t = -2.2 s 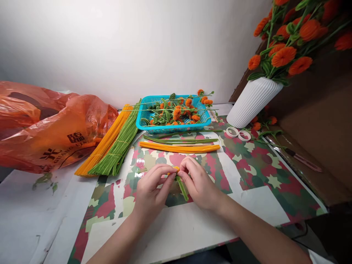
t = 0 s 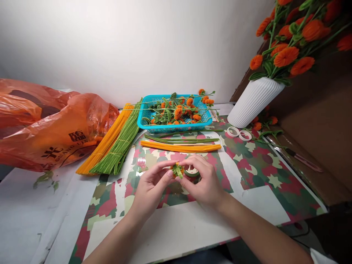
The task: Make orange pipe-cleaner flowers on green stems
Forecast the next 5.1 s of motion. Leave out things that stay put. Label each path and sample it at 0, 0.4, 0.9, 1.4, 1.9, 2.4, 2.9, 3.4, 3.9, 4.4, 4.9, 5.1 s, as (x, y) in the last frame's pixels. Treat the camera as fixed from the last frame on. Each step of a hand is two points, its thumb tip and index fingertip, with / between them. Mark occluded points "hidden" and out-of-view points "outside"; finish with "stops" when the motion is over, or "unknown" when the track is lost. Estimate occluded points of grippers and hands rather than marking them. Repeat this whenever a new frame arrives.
orange pipe-cleaner flower with green stem: (177, 171) (177, 171) (169, 168) (175, 170) (173, 171) (174, 174) (175, 172) (177, 174) (177, 173) (178, 187) (178, 190) (177, 187)
left hand: (173, 171)/(176, 164) (174, 174)/(178, 164) (168, 166)/(171, 164) (177, 178)/(180, 164) (174, 172)/(178, 166) (176, 170)/(175, 171) (174, 170)/(175, 172) (176, 171)/(175, 172) (175, 171)/(174, 175) (179, 180)/(177, 185) (181, 185)/(176, 184) (181, 180)/(173, 182)
right hand: (178, 176)/(179, 170) (180, 174)/(180, 171) (197, 180)/(185, 184) (184, 171)/(180, 174) (179, 170)/(180, 175) (180, 171)/(179, 175) (177, 173)/(177, 171) (181, 172)/(179, 176) (178, 170)/(179, 175) (178, 177)/(179, 182) (179, 180)/(181, 187) (181, 178)/(185, 184)

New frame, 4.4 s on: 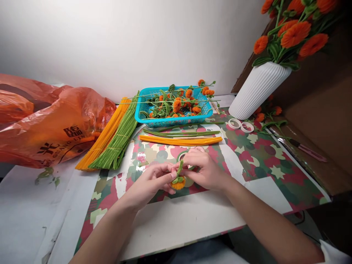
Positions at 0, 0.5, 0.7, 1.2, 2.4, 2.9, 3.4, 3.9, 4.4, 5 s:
orange pipe-cleaner flower with green stem: (178, 180) (178, 183) (178, 180) (175, 175) (172, 179) (172, 173) (171, 187) (172, 173) (173, 171) (175, 170)
left hand: (179, 173)/(178, 178) (181, 178)/(176, 177) (181, 173)/(173, 175) (176, 173)/(174, 175) (176, 168)/(174, 174) (175, 175)/(174, 178) (176, 180)/(174, 186) (177, 173)/(177, 178) (178, 170)/(179, 173) (179, 170)/(178, 170)
right hand: (178, 170)/(179, 176) (179, 173)/(181, 180) (181, 171)/(185, 177) (181, 171)/(186, 175) (176, 172)/(178, 175) (181, 168)/(182, 174) (178, 174)/(179, 179) (181, 168)/(183, 173) (182, 166)/(182, 171) (184, 164)/(185, 171)

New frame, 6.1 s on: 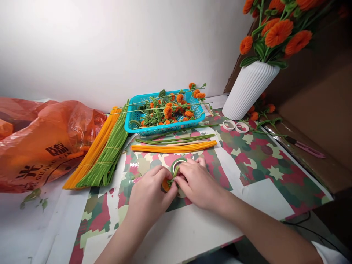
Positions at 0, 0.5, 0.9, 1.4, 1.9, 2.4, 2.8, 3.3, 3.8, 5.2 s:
orange pipe-cleaner flower with green stem: (168, 183) (173, 188) (173, 183) (173, 190) (167, 190) (167, 185) (169, 187) (173, 195) (174, 191) (166, 198)
left hand: (172, 181)/(169, 184) (168, 183)/(170, 189) (171, 180)/(173, 182) (171, 184)/(169, 194) (166, 183)/(164, 192) (164, 182)/(166, 190) (165, 181)/(167, 188) (173, 187)/(174, 194) (174, 186)/(173, 190) (170, 184)/(172, 196)
right hand: (179, 177)/(180, 183) (178, 177)/(183, 186) (178, 174)/(182, 182) (175, 178)/(175, 182) (172, 183)/(167, 179) (168, 169)/(175, 178) (170, 180)/(171, 185) (172, 186)/(176, 189) (173, 180)/(178, 185) (172, 185)/(178, 190)

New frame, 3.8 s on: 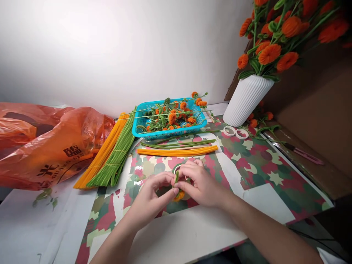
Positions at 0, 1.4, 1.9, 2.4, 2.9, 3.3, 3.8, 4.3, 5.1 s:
orange pipe-cleaner flower with green stem: (178, 192) (171, 197) (175, 203) (180, 194) (176, 200) (173, 208) (177, 203) (170, 207) (170, 203)
left hand: (178, 187)/(177, 192) (175, 184)/(177, 196) (177, 191)/(176, 203) (178, 184)/(179, 192) (176, 187)/(186, 186) (177, 194)/(178, 206) (179, 190)/(172, 201) (173, 189)/(176, 206) (177, 187)/(179, 199)
right hand: (177, 182)/(182, 186) (176, 186)/(181, 191) (176, 187)/(183, 190) (177, 180)/(183, 187) (177, 183)/(179, 191) (176, 190)/(179, 193) (175, 184)/(184, 189) (175, 187)/(181, 194) (174, 182)/(181, 188)

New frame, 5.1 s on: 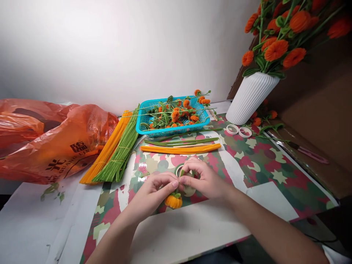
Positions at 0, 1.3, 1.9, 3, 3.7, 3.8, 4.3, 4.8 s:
orange pipe-cleaner flower with green stem: (174, 198) (169, 205) (168, 197) (169, 198) (167, 211) (168, 220) (168, 218) (170, 202)
left hand: (181, 183)/(183, 195) (180, 188)/(178, 197) (178, 187)/(178, 202) (180, 183)/(178, 194) (183, 194)/(182, 211) (183, 199)/(183, 221) (183, 199)/(178, 209) (183, 185)/(182, 195)
right hand: (178, 178)/(184, 184) (180, 181)/(184, 185) (181, 180)/(182, 184) (180, 179)/(182, 184) (179, 185)/(181, 189) (179, 190)/(183, 195) (179, 190)/(184, 193) (180, 181)/(182, 186)

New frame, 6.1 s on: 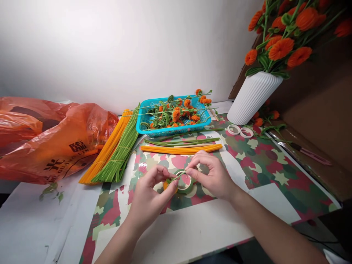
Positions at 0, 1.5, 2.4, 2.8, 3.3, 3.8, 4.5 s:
orange pipe-cleaner flower with green stem: (169, 183) (178, 191) (180, 200) (174, 193) (167, 186) (168, 185) (171, 179)
left hand: (176, 180)/(170, 180) (181, 184)/(182, 190) (184, 188)/(189, 197) (172, 177)/(176, 179) (176, 181)/(179, 186) (177, 182)/(177, 189) (176, 181)/(177, 175)
right hand: (186, 170)/(188, 175) (186, 169)/(187, 174) (188, 171)/(189, 176) (183, 178)/(184, 177) (183, 177)/(186, 184) (182, 179)/(185, 185) (183, 172)/(185, 178)

